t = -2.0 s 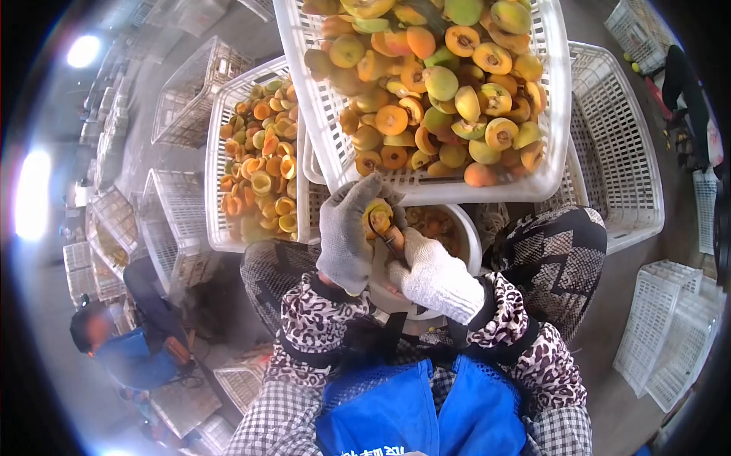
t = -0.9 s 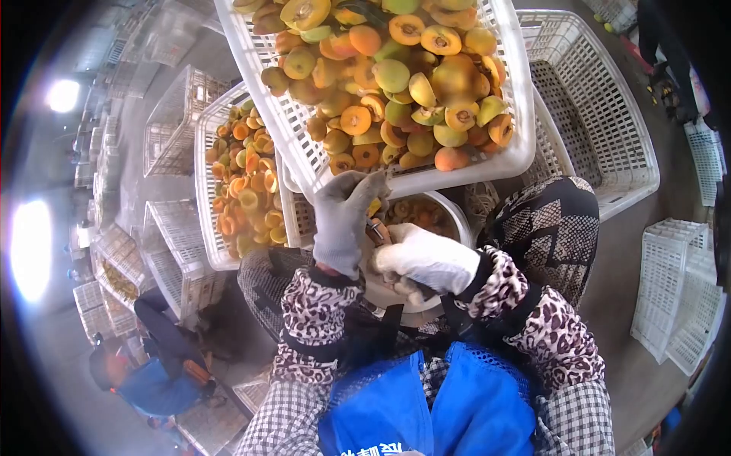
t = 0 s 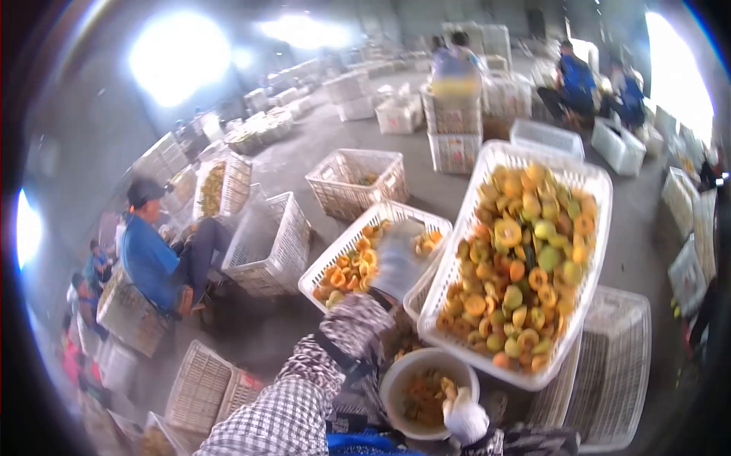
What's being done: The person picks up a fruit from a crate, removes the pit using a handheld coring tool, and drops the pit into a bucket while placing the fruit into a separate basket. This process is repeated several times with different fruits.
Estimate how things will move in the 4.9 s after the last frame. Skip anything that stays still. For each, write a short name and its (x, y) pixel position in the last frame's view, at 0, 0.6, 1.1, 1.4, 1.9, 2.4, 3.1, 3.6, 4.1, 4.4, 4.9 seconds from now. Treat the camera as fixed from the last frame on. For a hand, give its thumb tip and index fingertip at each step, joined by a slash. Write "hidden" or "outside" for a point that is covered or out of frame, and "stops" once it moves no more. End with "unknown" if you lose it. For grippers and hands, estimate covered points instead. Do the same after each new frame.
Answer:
wooden-handled coring tool: (450, 393) (452, 392) (462, 343) (455, 341) (447, 341) (450, 341) (443, 352) (439, 352) (445, 399) (461, 409) (473, 355)
yellow-orange peach half: hidden hidden (462, 315) (449, 318) (449, 321) (450, 326) (452, 333) (449, 336) hidden hidden hidden
orange peach half: (475, 304) (475, 304) (475, 304) (475, 304) (475, 304) (475, 304) (475, 304) (475, 304) (475, 304) (473, 309) (468, 321)
left hand: (426, 255)/(423, 239) (505, 303)/(511, 302) (454, 294)/(470, 300) (447, 300)/(462, 305) (447, 299)/(459, 311) (448, 303)/(456, 312) (466, 306)/(462, 325) (464, 312)/(460, 326) (399, 278)/(394, 277) (473, 306)/(475, 301) (473, 314)/(476, 310)
right hand: (446, 406)/(456, 397) (447, 399)/(459, 394) (454, 355)/(464, 347) (446, 351)/(456, 348) (438, 354)/(449, 350) (449, 359)/(457, 357) (435, 361)/(440, 365) (430, 362)/(427, 366) (435, 405)/(439, 401) (458, 412)/(469, 412) (462, 365)/(473, 364)

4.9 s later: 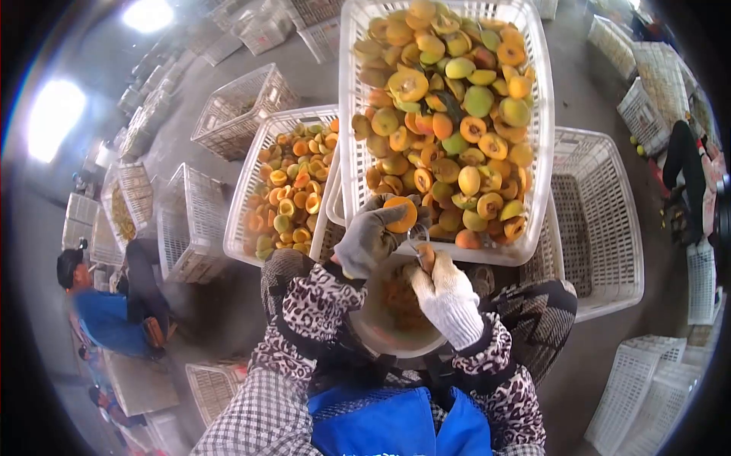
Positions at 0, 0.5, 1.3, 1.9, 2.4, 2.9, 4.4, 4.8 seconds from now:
wooden-handled coring tool: (425, 254) (401, 250) (388, 278) (427, 291) (409, 249) (382, 253) (411, 304) (440, 308)
orange peach half: (399, 213) (383, 228) (378, 250) hidden hidden hidden hidden hidden
orange peach half with dark pit: hidden hidden hidden hidden (389, 216) (372, 231) hidden hidden
left hand: (402, 202)/(405, 195) (362, 200)/(394, 204) (377, 226)/(383, 228) (383, 135)/(390, 110) (369, 194)/(398, 193) (356, 194)/(381, 215) (329, 203)/(317, 199) (415, 97)/(402, 72)
right hand: (417, 273)/(430, 265) (394, 268)/(408, 261) (392, 305)/(393, 300) (431, 305)/(439, 294) (403, 265)/(415, 257) (380, 276)/(397, 267) (408, 322)/(417, 309) (441, 314)/(447, 305)

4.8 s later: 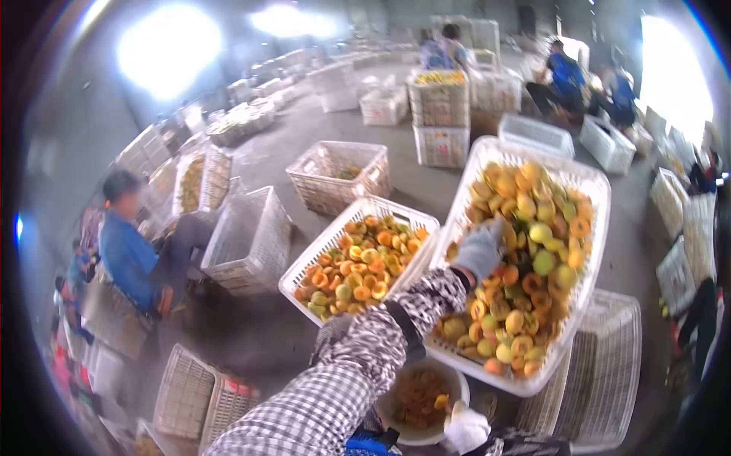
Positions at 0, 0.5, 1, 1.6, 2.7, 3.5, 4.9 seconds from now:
wooden-handled coring tool: (449, 410) (441, 410) (447, 347) (432, 355) (441, 368) (440, 410) (434, 356)
large yellow peach half: (505, 233) (433, 288) (440, 327) (437, 336) (452, 354) hidden hidden
left hand: (501, 245)/(499, 221) (427, 278)/(439, 274) (437, 312)/(451, 313) (442, 314)/(448, 322) (462, 340)/(464, 350) (439, 305)/(442, 298) (440, 323)/(446, 330)
right hand: (447, 415)/(455, 410) (438, 413)/(447, 413) (440, 357)/(454, 351) (425, 367)/(431, 365) (434, 379)/(431, 387) (435, 415)/(446, 414) (433, 370)/(442, 369)

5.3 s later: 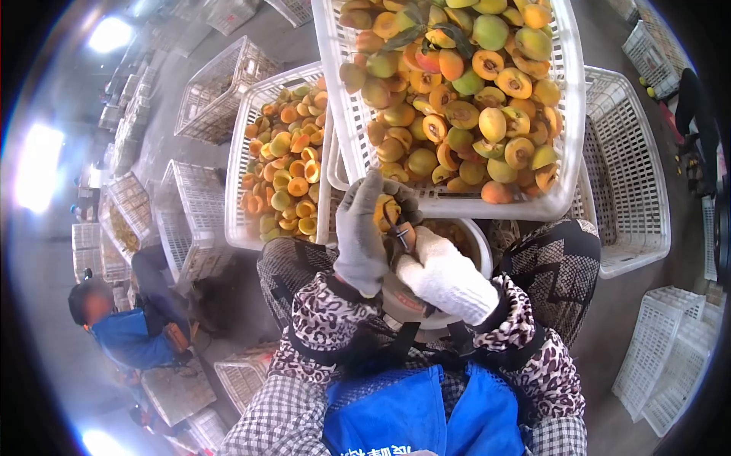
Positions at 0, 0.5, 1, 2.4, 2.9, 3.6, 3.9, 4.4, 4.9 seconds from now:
wooden-handled coring tool: (403, 235) (407, 240) (405, 243) (419, 230) (398, 214) (403, 228) (407, 232) (413, 238) (420, 246)
golden peach half: (386, 212) (397, 215) (400, 219) hidden hidden hidden hidden hidden hidden
orange peach half with red pit: hidden hidden hidden (355, 159) (366, 189) (371, 204) (381, 207) (384, 220) (387, 236)
left hand: (371, 174)/(392, 189) (391, 176)/(405, 198) (399, 169)/(410, 198) (347, 155)/(366, 146) (333, 159)/(368, 161) (376, 182)/(381, 181) (380, 185)/(390, 175) (393, 175)/(396, 191) (401, 207)/(412, 217)
right hand: (401, 259)/(410, 254) (401, 266)/(402, 270) (410, 268)/(405, 272) (410, 261)/(414, 245) (399, 235)/(413, 229) (406, 249)/(414, 220) (410, 226)/(421, 204) (402, 259)/(395, 250) (413, 266)/(420, 268)

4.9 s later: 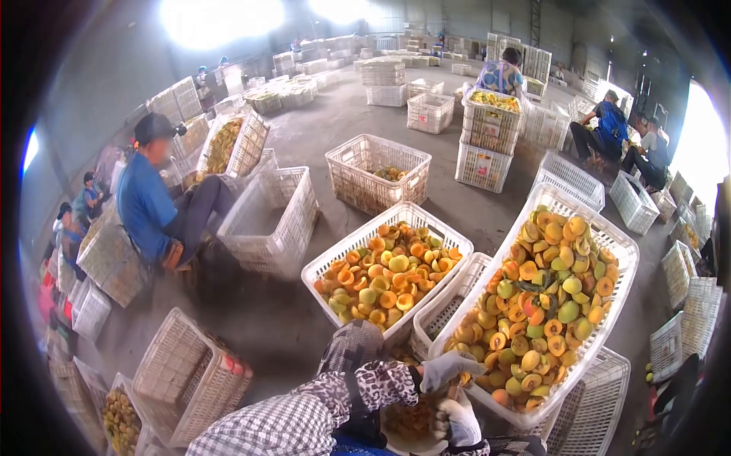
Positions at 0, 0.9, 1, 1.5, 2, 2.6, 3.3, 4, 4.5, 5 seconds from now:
wooden-handled coring tool: (455, 393) (453, 420) (457, 419) (479, 414) (485, 413) (494, 413) (511, 384) (497, 393) (514, 380) (472, 376)
white crate of unpitted peach halves: (539, 306) (539, 306) (539, 306) (539, 306) (537, 303) (539, 310) (540, 318) (531, 331) stops
green-yellow peach half: hidden hidden hidden hidden hidden hidden hidden hidden (487, 368) (478, 350)
left hand: (484, 369)/(478, 377) (469, 314)/(467, 310) (478, 325)/(476, 321) (520, 310)/(523, 303) (519, 319)/(532, 308) (534, 356)/(539, 346) (508, 365)/(523, 349) (492, 363)/(500, 351) (484, 376)/(491, 362) (471, 336)/(489, 335)
right hand: (442, 401)/(444, 405) (444, 428)/(454, 426) (427, 425)/(440, 417) (469, 418)/(481, 409) (502, 384)/(512, 366) (492, 405)/(495, 399) (509, 386)/(511, 378) (493, 395)/(502, 390) (505, 379)/(498, 378) (465, 382)/(472, 378)

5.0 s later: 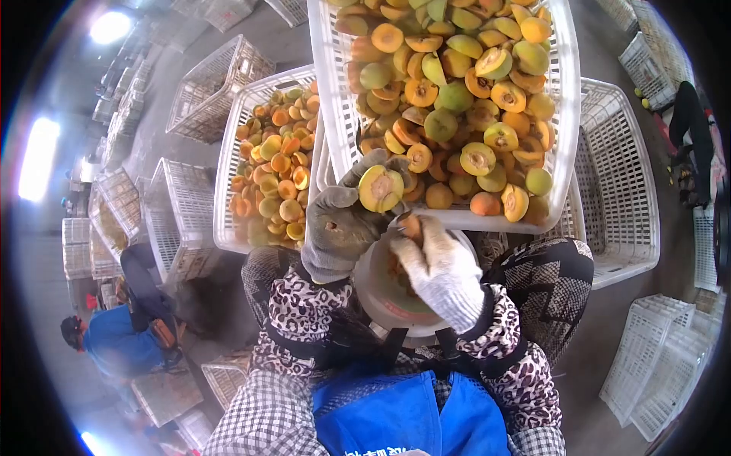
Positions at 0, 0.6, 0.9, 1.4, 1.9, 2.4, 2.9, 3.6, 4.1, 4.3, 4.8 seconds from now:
wooden-handled coring tool: (409, 225) (402, 230) (399, 239) (396, 233) (406, 231) (398, 253) (389, 266) (451, 278) (397, 254) (400, 232) (391, 235)
green-yellow peach half: (380, 188) (377, 215) (380, 216) (383, 217) (389, 204) (392, 229) (372, 238) hidden hidden hidden hidden
deep orange peach half: hidden hidden hidden hidden hidden hidden hidden hidden (348, 188) (360, 191) (370, 214)
left hand: (347, 180)/(384, 155) (356, 177)/(391, 185) (366, 172)/(394, 191) (363, 179)/(395, 194) (389, 201)/(404, 184) (392, 183)/(409, 214) (368, 192)/(381, 209) (412, 178)/(396, 161) (325, 157)/(359, 155) (332, 167)/(370, 166) (344, 176)/(385, 184)
right hand: (404, 242)/(413, 227) (403, 252)/(418, 238) (392, 259)/(406, 247) (408, 255)/(417, 247) (398, 259)/(412, 246) (393, 276)/(398, 272) (391, 304)/(384, 297) (445, 292)/(452, 271) (394, 279)/(405, 258) (393, 259)/(407, 242) (390, 258)/(402, 248)

